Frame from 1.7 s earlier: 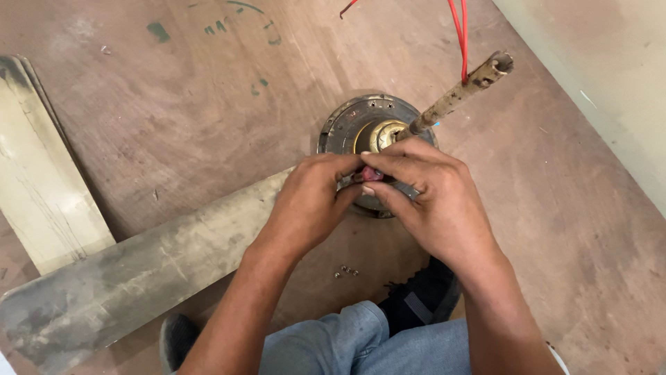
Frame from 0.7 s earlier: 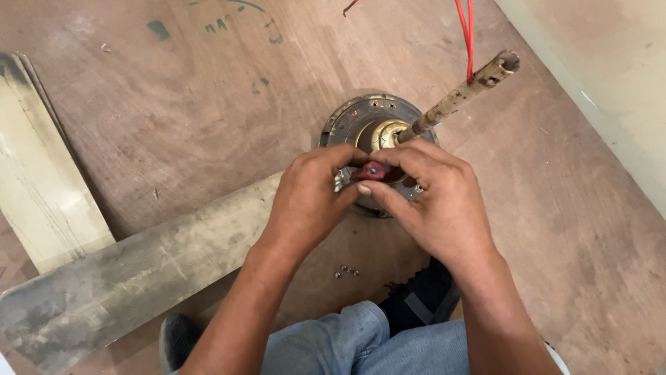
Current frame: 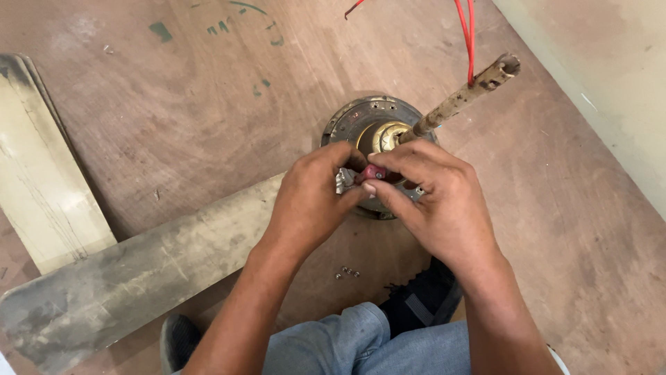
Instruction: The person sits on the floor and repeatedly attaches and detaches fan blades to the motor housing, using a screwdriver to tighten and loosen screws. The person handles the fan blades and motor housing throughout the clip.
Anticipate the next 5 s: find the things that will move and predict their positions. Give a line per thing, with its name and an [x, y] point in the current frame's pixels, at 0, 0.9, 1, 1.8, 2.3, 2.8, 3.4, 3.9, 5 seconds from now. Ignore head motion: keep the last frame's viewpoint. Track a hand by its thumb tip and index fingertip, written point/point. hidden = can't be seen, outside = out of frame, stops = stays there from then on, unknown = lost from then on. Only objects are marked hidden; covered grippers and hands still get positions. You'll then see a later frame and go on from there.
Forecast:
red-handled screwdriver: [371, 173] [373, 172] [374, 174] [369, 171] [369, 170] [372, 174] [365, 174] [369, 165] [361, 160]
left hand: [370, 192]/[360, 167] [369, 186]/[370, 154] [370, 189]/[368, 158] [366, 185]/[370, 158] [370, 184]/[370, 157] [369, 191]/[370, 163] [370, 194]/[369, 157] [369, 179]/[369, 148] [359, 171]/[358, 145]
right hand: [372, 187]/[374, 158] [376, 191]/[372, 148] [374, 190]/[372, 152] [375, 183]/[371, 152] [373, 183]/[367, 151] [373, 187]/[364, 150] [380, 185]/[368, 158] [371, 178]/[371, 144] [365, 170]/[368, 140]

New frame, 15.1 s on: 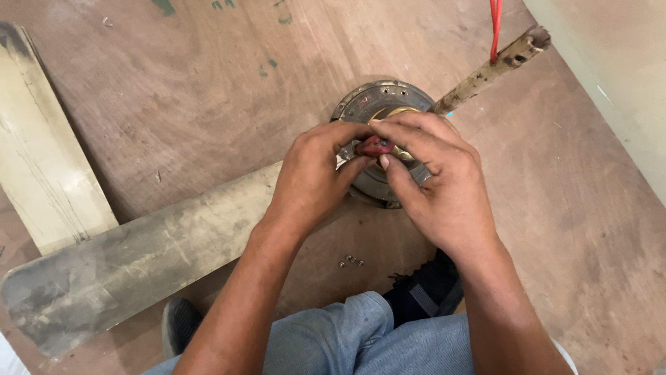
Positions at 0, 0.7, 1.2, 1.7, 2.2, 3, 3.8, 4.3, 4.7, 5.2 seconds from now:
red-handled screwdriver: [374, 147] [372, 149] [375, 147] [374, 144] [374, 145] [374, 146] [377, 149] [379, 145] [490, 179] [564, 214]
left hand: [373, 160]/[375, 126] [374, 166]/[369, 137] [376, 164]/[373, 126] [373, 159]/[378, 126] [376, 161]/[376, 128] [374, 157]/[378, 126] [372, 163]/[370, 133] [374, 163]/[373, 123] [359, 175]/[350, 136] [347, 259]/[340, 229]
right hand: [384, 161]/[375, 123] [380, 160]/[373, 124] [379, 159]/[373, 123] [383, 157]/[377, 118] [382, 158]/[379, 122] [384, 161]/[376, 124] [383, 162]/[377, 124] [387, 155]/[380, 120] [517, 182]/[535, 141] [617, 227]/[614, 223]

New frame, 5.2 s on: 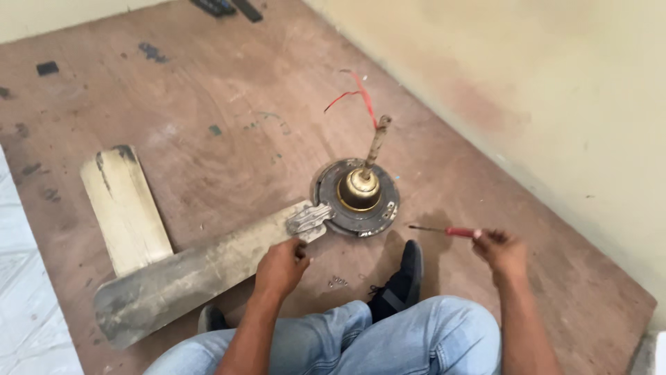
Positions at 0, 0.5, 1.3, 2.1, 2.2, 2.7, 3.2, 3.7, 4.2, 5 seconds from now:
red-handled screwdriver: [450, 231] [452, 255] [345, 194] [332, 194] [331, 194] [332, 195] [327, 196] stops
left hand: [308, 260]/[304, 245] [315, 280]/[308, 265] [326, 223]/[317, 201] [327, 204]/[327, 189] [326, 205]/[326, 189] [325, 204]/[327, 189] [325, 206]/[326, 190] [327, 209]/[324, 198] stops
right hand: [477, 231]/[479, 231] [470, 260]/[474, 254] [350, 198]/[349, 181] [329, 198]/[334, 187] [328, 199]/[333, 187] [328, 199]/[335, 188] [326, 201]/[326, 185] [326, 203]/[323, 186] stops

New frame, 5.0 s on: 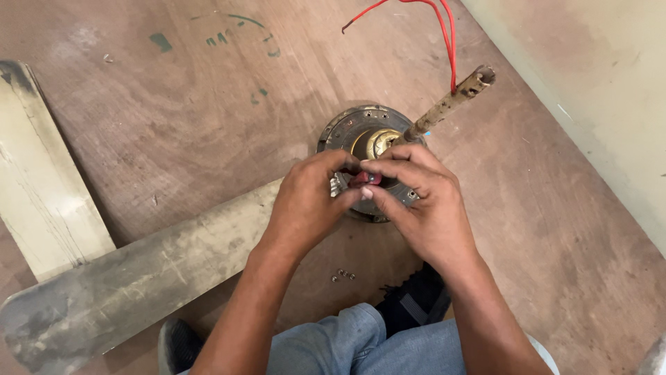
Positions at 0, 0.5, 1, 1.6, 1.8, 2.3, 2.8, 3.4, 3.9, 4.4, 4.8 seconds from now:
red-handled screwdriver: [365, 179] [364, 179] [367, 178] [364, 180] [367, 179] [366, 178] [363, 179] [378, 174] [503, 204] hidden hidden
left hand: [364, 195]/[358, 167] [365, 195]/[356, 166] [364, 190]/[365, 162] [361, 197]/[358, 167] [358, 195]/[365, 164] [358, 192]/[360, 162] [358, 195]/[357, 165] [341, 181]/[346, 153] [328, 183]/[327, 165] [329, 181]/[328, 170] [334, 162]/[331, 155]
right hand: [368, 194]/[365, 160] [370, 192]/[365, 159] [373, 192]/[364, 157] [366, 196]/[364, 162] [375, 192]/[364, 161] [374, 190]/[363, 157] [365, 197]/[359, 162] [396, 178]/[385, 154] [504, 184]/[492, 169] [439, 205]/[435, 198] [433, 218]/[434, 203]

